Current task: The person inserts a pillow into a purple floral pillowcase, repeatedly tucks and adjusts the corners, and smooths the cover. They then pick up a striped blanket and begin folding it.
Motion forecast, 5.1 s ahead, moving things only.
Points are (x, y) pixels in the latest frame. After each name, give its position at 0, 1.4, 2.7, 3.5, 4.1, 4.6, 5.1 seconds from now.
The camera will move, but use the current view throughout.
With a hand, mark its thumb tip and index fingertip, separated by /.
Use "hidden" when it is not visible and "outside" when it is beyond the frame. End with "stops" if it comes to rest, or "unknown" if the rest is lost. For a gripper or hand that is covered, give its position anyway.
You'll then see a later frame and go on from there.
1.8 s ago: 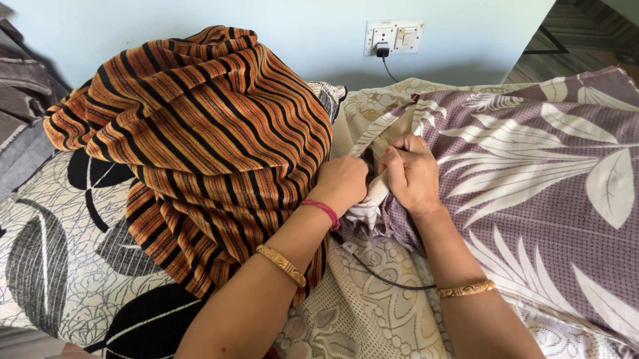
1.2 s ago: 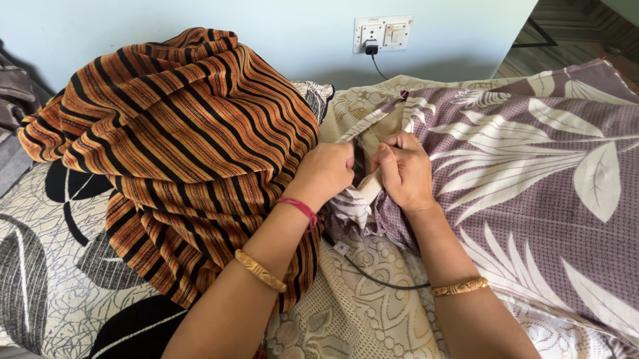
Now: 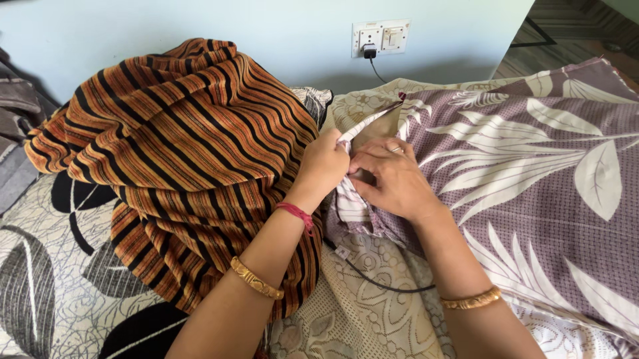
left hand: (341, 141)/(340, 142) (363, 154)/(369, 159) (355, 151)/(348, 138) (380, 167)/(359, 141) (342, 133)/(331, 130) (344, 127)/(341, 124) (330, 119)/(332, 110)
right hand: (354, 186)/(354, 168) (379, 177)/(376, 178) (403, 137)/(402, 146) (390, 157)/(386, 138) (359, 166)/(355, 150) (355, 168)/(353, 158) (379, 157)/(380, 156)

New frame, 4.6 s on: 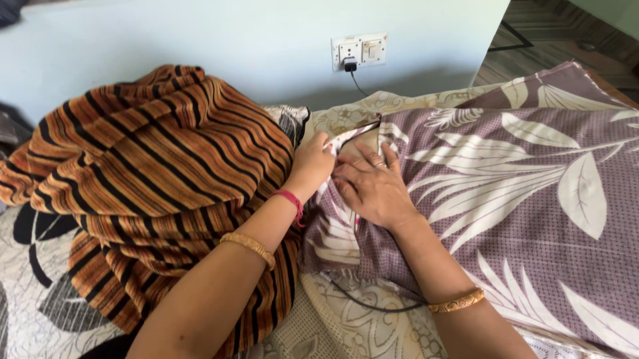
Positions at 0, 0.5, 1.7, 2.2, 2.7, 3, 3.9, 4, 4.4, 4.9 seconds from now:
pillow in purple floral pillowcase: (522, 207) (530, 209) (530, 207) (534, 205) (539, 210) (541, 213) stops
left hand: (330, 143)/(327, 140) (314, 136)/(317, 127) (371, 177)/(369, 148) (371, 198)/(380, 181) (369, 199)/(377, 188) (391, 207)/(390, 199) (369, 204)/(369, 215) (373, 215)/(372, 221) (381, 221)/(379, 216) (376, 225)/(360, 212)
right hand: (340, 186)/(339, 174) (364, 173)/(366, 171) (388, 165)/(401, 150) (392, 152)/(393, 143) (388, 151)/(390, 146) (387, 155)/(390, 150) (382, 161)/(383, 156) stops

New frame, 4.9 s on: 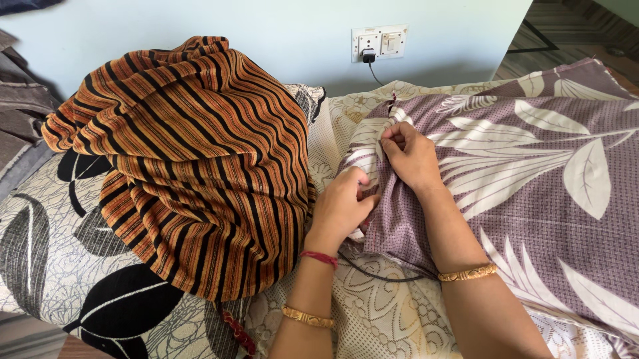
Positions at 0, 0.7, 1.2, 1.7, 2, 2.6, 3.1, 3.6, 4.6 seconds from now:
pillow in purple floral pillowcase: (535, 193) (534, 193) (534, 194) (535, 192) (535, 193) (532, 192) (526, 188) (527, 185) (571, 204)
left hand: (378, 197)/(363, 184) (348, 157)/(350, 157) (360, 168)/(364, 164) (377, 185)/(368, 161) (377, 188)/(374, 167) (392, 185)/(373, 163) (377, 167)/(378, 162) (387, 176)/(382, 176) (389, 186)/(384, 172)
right hand: (386, 141)/(387, 136) (382, 144)/(384, 139) (385, 140)/(386, 136) (366, 143)/(382, 139) (369, 147)/(383, 139) (385, 140)/(388, 135) (372, 114)/(391, 125) (397, 117)/(402, 119) (614, 140)/outside

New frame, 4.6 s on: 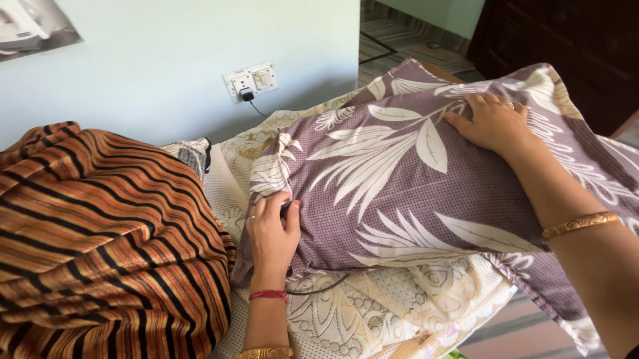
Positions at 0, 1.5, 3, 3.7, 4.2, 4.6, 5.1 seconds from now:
pillow in purple floral pillowcase: (434, 175) (415, 21) (437, 187) (441, 188) (437, 187) stops
left hand: (295, 206)/(288, 195) (216, 201)/(246, 184) (234, 188)/(233, 188) (299, 185)/(285, 173) (271, 190)/(267, 195) (259, 188)/(267, 200) (320, 185)/(318, 184)
right hand: (446, 118)/(468, 95) (393, 1)/outside (376, 159)/(382, 148) (376, 171)/(378, 162) stops

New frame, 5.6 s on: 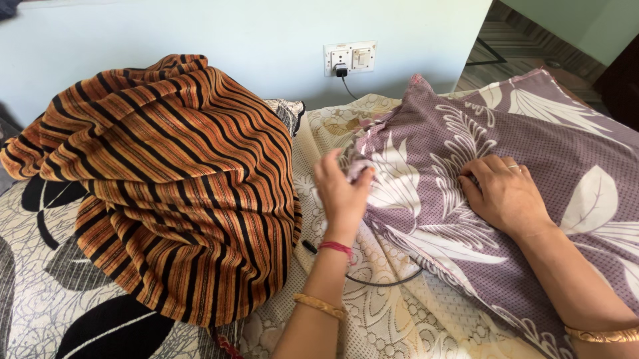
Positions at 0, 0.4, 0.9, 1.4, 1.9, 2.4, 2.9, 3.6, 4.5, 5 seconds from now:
pillow in purple floral pillowcase: (539, 214) (533, 216) (540, 216) (524, 201) (502, 193) (527, 210) (540, 223) (546, 227) (614, 162) (459, 229)
left hand: (370, 172)/(342, 151) (338, 174)/(336, 164) (311, 160)/(313, 168) (318, 161)/(310, 165) (316, 166)/(314, 173) (317, 162)/(312, 156) (419, 196)/(406, 168) (391, 177)/(374, 156) (320, 144)/(311, 129) (338, 139)/(323, 123)
right hand: (464, 182)/(469, 173) (463, 182)/(468, 173) (461, 182)/(465, 171) (430, 95)/(437, 92) (428, 62)/(430, 63) (461, 86)/(465, 77) (440, 141)/(452, 119) (470, 143)/(480, 124) outside (540, 143)/(558, 112)

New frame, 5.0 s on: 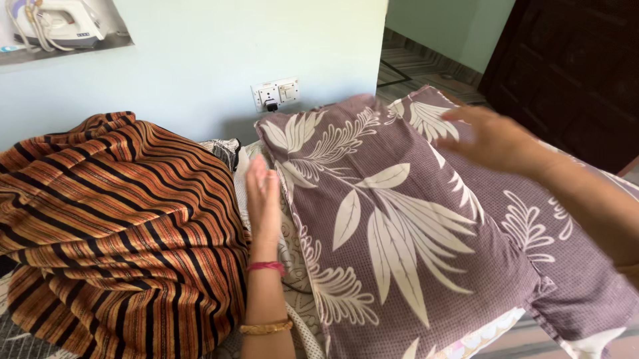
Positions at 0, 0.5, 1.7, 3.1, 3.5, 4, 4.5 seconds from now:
pillow in purple floral pillowcase: (394, 229) (388, 237) (383, 233) (385, 231) (386, 235) (378, 226) (376, 232)
left hand: (271, 168)/(257, 156) (316, 195)/(303, 182) (278, 201)/(273, 209) (331, 180)/(323, 167) (325, 183)/(319, 170) (290, 201)/(276, 210) (266, 203)/(267, 213)
right hand: (438, 145)/(447, 118) (333, 189)/(339, 161) (348, 167)/(349, 161) (360, 160)/(358, 150) (457, 176)/(450, 184) (443, 179)/(456, 182) (454, 184)/(447, 189)

